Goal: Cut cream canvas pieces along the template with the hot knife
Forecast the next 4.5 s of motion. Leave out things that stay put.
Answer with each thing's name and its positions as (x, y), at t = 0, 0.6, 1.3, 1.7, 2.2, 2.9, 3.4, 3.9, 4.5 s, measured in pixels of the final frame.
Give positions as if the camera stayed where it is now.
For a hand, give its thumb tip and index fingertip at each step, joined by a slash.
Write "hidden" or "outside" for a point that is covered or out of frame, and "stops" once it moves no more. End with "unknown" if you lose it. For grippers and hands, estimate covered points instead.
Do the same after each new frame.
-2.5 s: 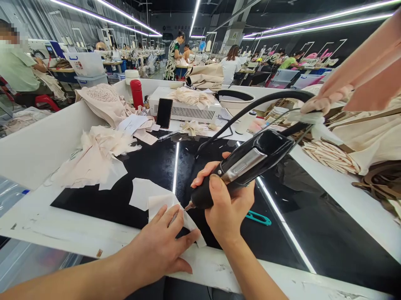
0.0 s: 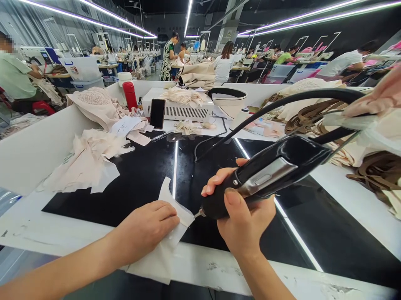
black electric hot knife: (264, 175) (270, 183) (275, 186) (279, 189) (264, 174) (247, 168) (247, 171) (249, 172) (236, 163)
left hand: (165, 219)/(178, 224) (185, 227)/(191, 226) (181, 227)/(190, 222) (178, 230)/(189, 225) (177, 229)/(190, 225) (178, 228)/(191, 224) (180, 233)/(184, 222) (171, 229)/(178, 218) (173, 231)/(180, 221)
right hand: (221, 183)/(237, 165) (224, 193)/(238, 171) (225, 196)/(240, 172) (226, 201)/(241, 174) (218, 184)/(233, 164) (206, 176)/(223, 159) (204, 182)/(221, 163) (206, 184)/(222, 164) (197, 174)/(214, 157)

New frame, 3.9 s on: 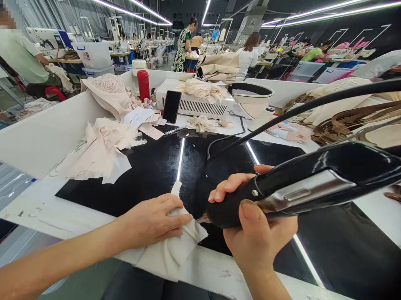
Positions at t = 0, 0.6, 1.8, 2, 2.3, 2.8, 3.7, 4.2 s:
black electric hot knife: (302, 185) (287, 173) (281, 170) (281, 170) (281, 172) (283, 173) (271, 162) (267, 155)
cream fabric piece with curved edge: (175, 240) (177, 241) (179, 231) (179, 231) (180, 232) (180, 232) stops
left hand: (181, 228)/(189, 218) (183, 231)/(191, 221) (175, 205)/(182, 203) (172, 210)/(178, 208) (170, 214)/(177, 209) (172, 226)/(181, 212) stops
right hand: (239, 192)/(257, 170) (228, 179)/(247, 161) (220, 179)/(238, 160) (220, 179)/(238, 160) (219, 178)/(238, 160) (217, 177)/(239, 159) (209, 166)/(231, 152) (205, 160)/(228, 148)

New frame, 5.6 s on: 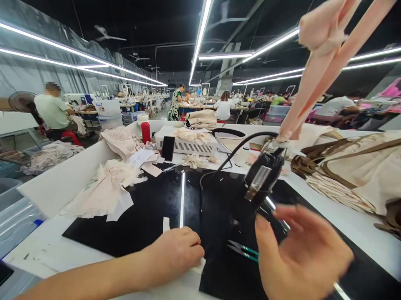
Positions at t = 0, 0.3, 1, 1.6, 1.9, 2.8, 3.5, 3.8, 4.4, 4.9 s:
cream fabric piece with curved edge: (182, 275) (183, 249) (172, 172) (180, 188) (181, 189) (178, 187) (177, 188) (178, 189) (177, 185) (181, 185)
left hand: (199, 261)/(193, 259) (186, 224)/(185, 227) (161, 168)/(163, 170) (161, 178)/(168, 179) (168, 188)/(172, 182) (158, 178)/(158, 173) (155, 168)/(154, 163) (155, 167)/(153, 162) (155, 170)/(156, 166) (171, 187)/(173, 178)
right hand: (247, 212)/(271, 205) (190, 233)/(192, 214) (187, 176)/(179, 173) (190, 180)/(190, 175) (191, 184)/(192, 181) (192, 187)/(192, 183) (196, 189)/(191, 186) (196, 189)/(191, 187) (193, 188)/(188, 184) (191, 189)/(188, 185)

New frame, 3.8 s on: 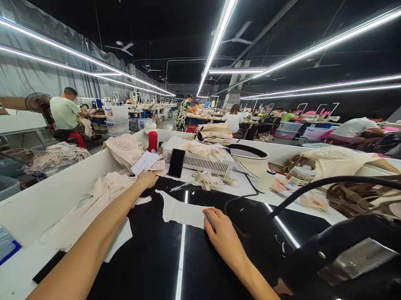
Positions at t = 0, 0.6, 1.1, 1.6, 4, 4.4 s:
cream fabric piece with taped seam: hidden hidden hidden hidden (146, 251) outside
left hand: (159, 181)/(158, 175) (159, 187)/(161, 182) (176, 211)/(180, 199) (175, 207)/(175, 193) (127, 240)/(127, 246) (161, 282)/(156, 274)
right hand: (207, 218)/(200, 213) (204, 216)/(198, 208) (201, 216)/(197, 209) (195, 215)/(194, 208) (158, 248)/(143, 256) unknown

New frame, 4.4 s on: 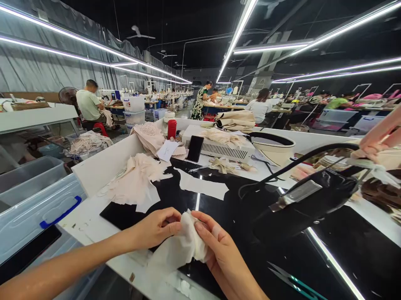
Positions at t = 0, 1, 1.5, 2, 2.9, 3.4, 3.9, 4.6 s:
black electric hot knife: (307, 198) (307, 198) (307, 198) (308, 202) (225, 176) (217, 176) (218, 176) (220, 176)
cream fabric piece with taped seam: (180, 246) (176, 254) (190, 256) (197, 269) (193, 277) (192, 277) (190, 273) (190, 272)
left hand: (187, 227)/(181, 227) (194, 229)/(181, 233) (196, 235)/(195, 238) (208, 264)/(208, 270) (220, 275)/(223, 274) (221, 270)/(220, 272) (216, 263)/(220, 264) (215, 261)/(220, 262)

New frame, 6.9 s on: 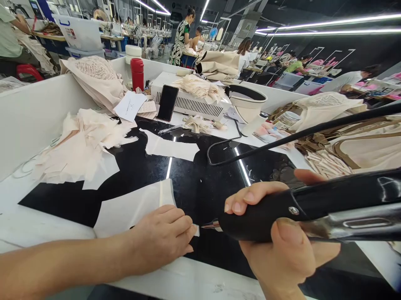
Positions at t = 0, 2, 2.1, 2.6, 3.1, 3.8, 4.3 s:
black electric hot knife: (326, 212) (297, 221) (319, 226) (339, 217) (342, 220) (321, 207) (340, 211)
left hand: (196, 244)/(192, 228) (186, 241)/(183, 228) (182, 240)/(180, 230) (180, 241)/(181, 231) (176, 240)/(182, 231) (179, 244)/(184, 237) (176, 240)/(181, 235)
right hand: (276, 210)/(300, 173) (263, 218)/(292, 182) (268, 221)/(299, 182) (262, 211)/(295, 178) (256, 213)/(288, 181) (245, 206)/(276, 175) (254, 208)/(286, 176)

